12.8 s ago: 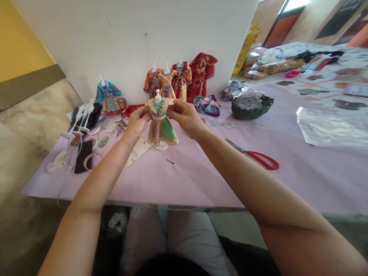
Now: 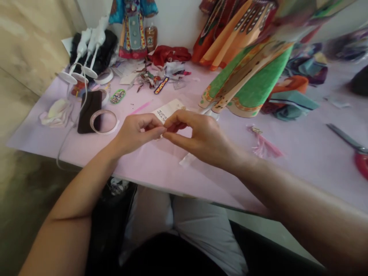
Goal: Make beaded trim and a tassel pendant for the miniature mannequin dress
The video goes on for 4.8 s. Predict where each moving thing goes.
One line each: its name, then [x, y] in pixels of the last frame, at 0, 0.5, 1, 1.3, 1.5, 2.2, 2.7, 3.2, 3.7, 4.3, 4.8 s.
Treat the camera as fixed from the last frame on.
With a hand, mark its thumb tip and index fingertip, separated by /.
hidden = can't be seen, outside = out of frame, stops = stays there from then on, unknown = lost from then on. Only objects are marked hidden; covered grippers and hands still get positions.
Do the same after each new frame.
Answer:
thin beading thread: [163, 133] [154, 116] [146, 114] [149, 117] [151, 118] [157, 114] [158, 113] [154, 115] stops
left hand: [168, 127]/[160, 132] [157, 115]/[149, 121] [151, 110]/[143, 121] [155, 111]/[144, 124] [159, 114]/[146, 124] [160, 118]/[149, 121] [152, 117]/[153, 118] [153, 117]/[152, 116] [149, 121]/[149, 123] [151, 117]/[149, 121] [153, 116]/[151, 121]
right hand: [163, 132]/[165, 132] [154, 119]/[154, 121] [139, 119]/[150, 116] [141, 121]/[154, 120] [143, 122]/[158, 121] [149, 113]/[162, 116] [152, 111]/[162, 115] [151, 116]/[156, 119] [156, 110]/[161, 112] [161, 118]/[159, 120] [159, 119]/[158, 122]

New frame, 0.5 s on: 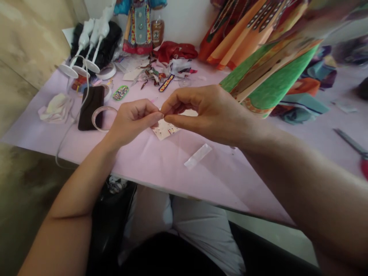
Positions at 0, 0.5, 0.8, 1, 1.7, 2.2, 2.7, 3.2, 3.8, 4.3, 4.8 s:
left hand: [166, 114]/[156, 120] [163, 109]/[150, 120] [167, 110]/[151, 123] [171, 114]/[153, 123] [169, 118]/[156, 120] [158, 116]/[160, 117] [159, 116]/[158, 115] [154, 120]/[154, 122] [157, 116]/[154, 120] stops
right hand: [163, 119]/[163, 121] [148, 118]/[160, 116] [150, 120]/[164, 120] [153, 121]/[168, 121] [157, 112]/[170, 116] [160, 110]/[169, 114] [158, 115]/[163, 119] [163, 109]/[168, 111] [167, 117]/[164, 120] [164, 118]/[164, 121] [163, 116]/[165, 119]

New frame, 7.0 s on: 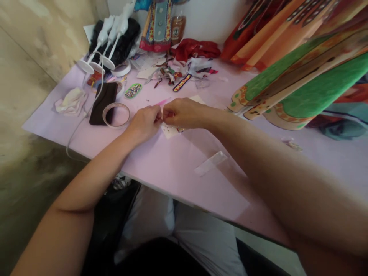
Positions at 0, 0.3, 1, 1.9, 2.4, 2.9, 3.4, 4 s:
thin beading thread: [162, 116] [162, 117] [164, 113] [171, 107] [169, 106] stops
left hand: [156, 122]/[158, 121] [156, 121]/[158, 121] [156, 122]/[160, 120] [156, 118]/[161, 119] [158, 115]/[161, 113] [161, 114]/[164, 108] [160, 109]/[161, 108] [160, 106]/[162, 108]
right hand: [171, 121]/[169, 123] [169, 120]/[167, 125] [178, 111]/[170, 118] [189, 100]/[188, 106] [183, 103]/[177, 111] stops

